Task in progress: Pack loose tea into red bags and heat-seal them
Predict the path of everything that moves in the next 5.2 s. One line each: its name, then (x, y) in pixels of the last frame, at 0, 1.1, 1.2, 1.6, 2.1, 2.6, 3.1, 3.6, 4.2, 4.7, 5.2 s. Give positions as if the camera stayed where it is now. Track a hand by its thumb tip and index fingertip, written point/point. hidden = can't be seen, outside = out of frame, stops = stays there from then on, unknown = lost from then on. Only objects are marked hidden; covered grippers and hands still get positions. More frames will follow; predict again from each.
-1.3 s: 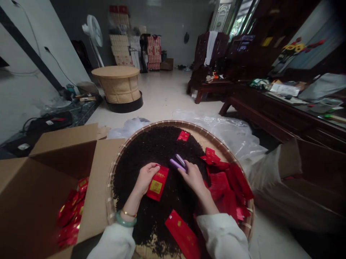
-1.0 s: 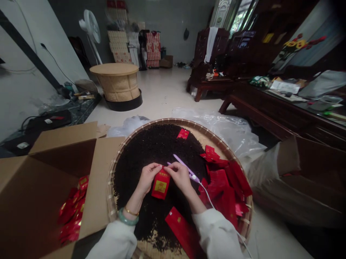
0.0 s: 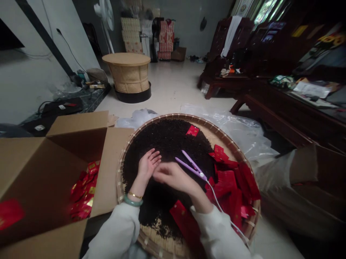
red tea bag with gold label: (185, 224) (165, 161) (166, 163) (165, 165) (162, 166) (163, 169) (162, 167) (159, 177) (163, 166) (169, 171) (172, 167)
red tea bag with gold label: hidden hidden hidden hidden hidden (161, 168) (144, 149) stops
right hand: (151, 178)/(149, 178) (177, 159)/(176, 146) (173, 156)/(173, 144) (174, 154)/(171, 151) (168, 159)/(167, 160) (176, 152)/(169, 162) (172, 160)/(171, 163) (168, 169)/(167, 172) (169, 170)/(166, 173) (163, 173)/(170, 183) (178, 163)/(169, 163)

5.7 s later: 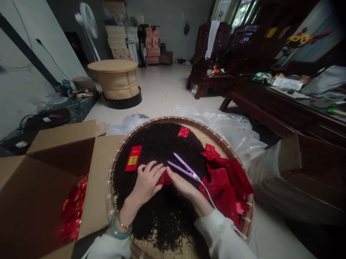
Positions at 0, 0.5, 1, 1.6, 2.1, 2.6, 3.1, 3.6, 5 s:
red tea bag with gold label: (164, 177) (156, 172) (148, 166) (146, 165) (146, 165) (153, 169) (152, 169) (147, 169) (154, 174)
handful of loose dark tea: hidden hidden hidden hidden (159, 170) (171, 157) (159, 160) hidden hidden
left hand: (159, 181)/(166, 168) (154, 176)/(158, 163) (150, 170)/(149, 158) (147, 168)/(146, 157) (148, 168)/(147, 158) (154, 173)/(154, 160) (154, 173)/(152, 159) (154, 169)/(147, 157) (159, 177)/(158, 170)
right hand: (166, 167)/(156, 178) (179, 160)/(165, 169) (165, 171)/(172, 155) (150, 178)/(153, 160) (154, 174)/(155, 171) (175, 147)/(174, 150) (166, 150)/(162, 152) (171, 154)/(164, 156) (166, 174)/(164, 170)

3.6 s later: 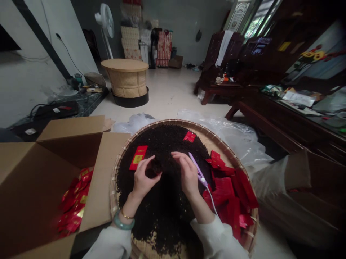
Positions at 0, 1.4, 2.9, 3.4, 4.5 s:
red tea bag with gold label: (153, 169) (160, 175) (160, 175) (162, 176) (162, 182)
left hand: (159, 170)/(154, 157) (164, 179)/(163, 171) (164, 179)/(165, 169) (166, 178)/(165, 171) (171, 185)/(170, 176)
right hand: (181, 157)/(172, 158) (173, 177)/(172, 172) (168, 174)/(166, 173) (169, 172)/(165, 168) (170, 167)/(168, 173)

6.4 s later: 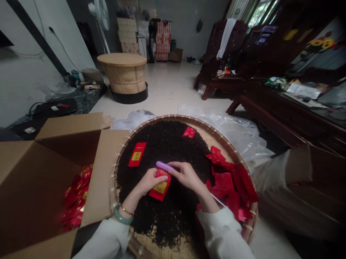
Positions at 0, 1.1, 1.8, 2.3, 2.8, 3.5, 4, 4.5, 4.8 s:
purple heat sealer: (169, 168) (169, 169) (168, 171) (168, 171) (168, 171) (171, 169) (171, 168) (170, 168) (177, 160)
left hand: (169, 177)/(167, 174) (167, 172)/(165, 168) (164, 169)/(163, 168) (164, 170)/(164, 168) (164, 170)/(164, 169) (167, 176)/(167, 174) (168, 179)/(167, 176) (166, 171)/(167, 172) (164, 168)/(162, 169)
right hand: (168, 170)/(164, 166) (169, 172)/(165, 167) (166, 175)/(164, 170) (166, 174)/(164, 169) (166, 175)/(164, 171) (169, 170)/(167, 167) (170, 170)/(167, 166) (168, 171)/(166, 167) (176, 164)/(175, 159)

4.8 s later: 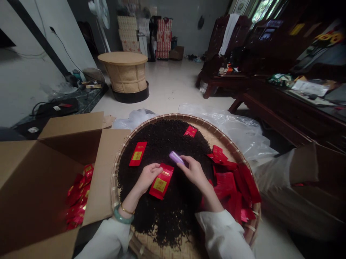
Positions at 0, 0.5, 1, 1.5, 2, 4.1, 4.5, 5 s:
purple heat sealer: (178, 160) (193, 165) stops
red tea bag with gold label: (161, 182) (160, 184) (161, 186) (166, 177) (12, 208) hidden hidden hidden
red tea bag with gold label: (138, 154) (138, 154) (138, 154) (138, 154) (134, 153) (159, 167) (160, 174) (165, 171)
left hand: (165, 168)/(163, 169) (163, 167)/(160, 170) (164, 168)/(163, 172) (155, 162)/(158, 162) (135, 160)/(129, 153) (154, 164)/(157, 160) (153, 161)/(161, 163) (155, 164)/(154, 153)
right hand: (177, 163)/(176, 158) (164, 167)/(164, 172) (164, 170)/(164, 170) (176, 166)/(178, 172) (144, 170)/(140, 152) unknown

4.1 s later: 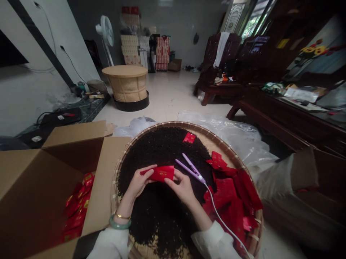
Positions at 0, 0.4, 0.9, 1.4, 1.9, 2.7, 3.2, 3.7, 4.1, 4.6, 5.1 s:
red tea bag with gold label: (159, 173) (160, 180) (165, 177) (163, 176) (158, 169) (151, 166) (152, 167) (156, 169) stops
handful of loose dark tea: hidden hidden hidden hidden hidden hidden (164, 176) (177, 166) (169, 159) (160, 164) hidden
left hand: (154, 170)/(157, 166) (153, 167)/(161, 169) (155, 170)/(154, 159) (157, 180)/(166, 167) (156, 173)/(158, 162) (152, 170)/(150, 158) (153, 170)/(151, 159) (157, 173)/(156, 160) (159, 173)/(157, 160) (159, 172)/(155, 159) (159, 172)/(155, 159)

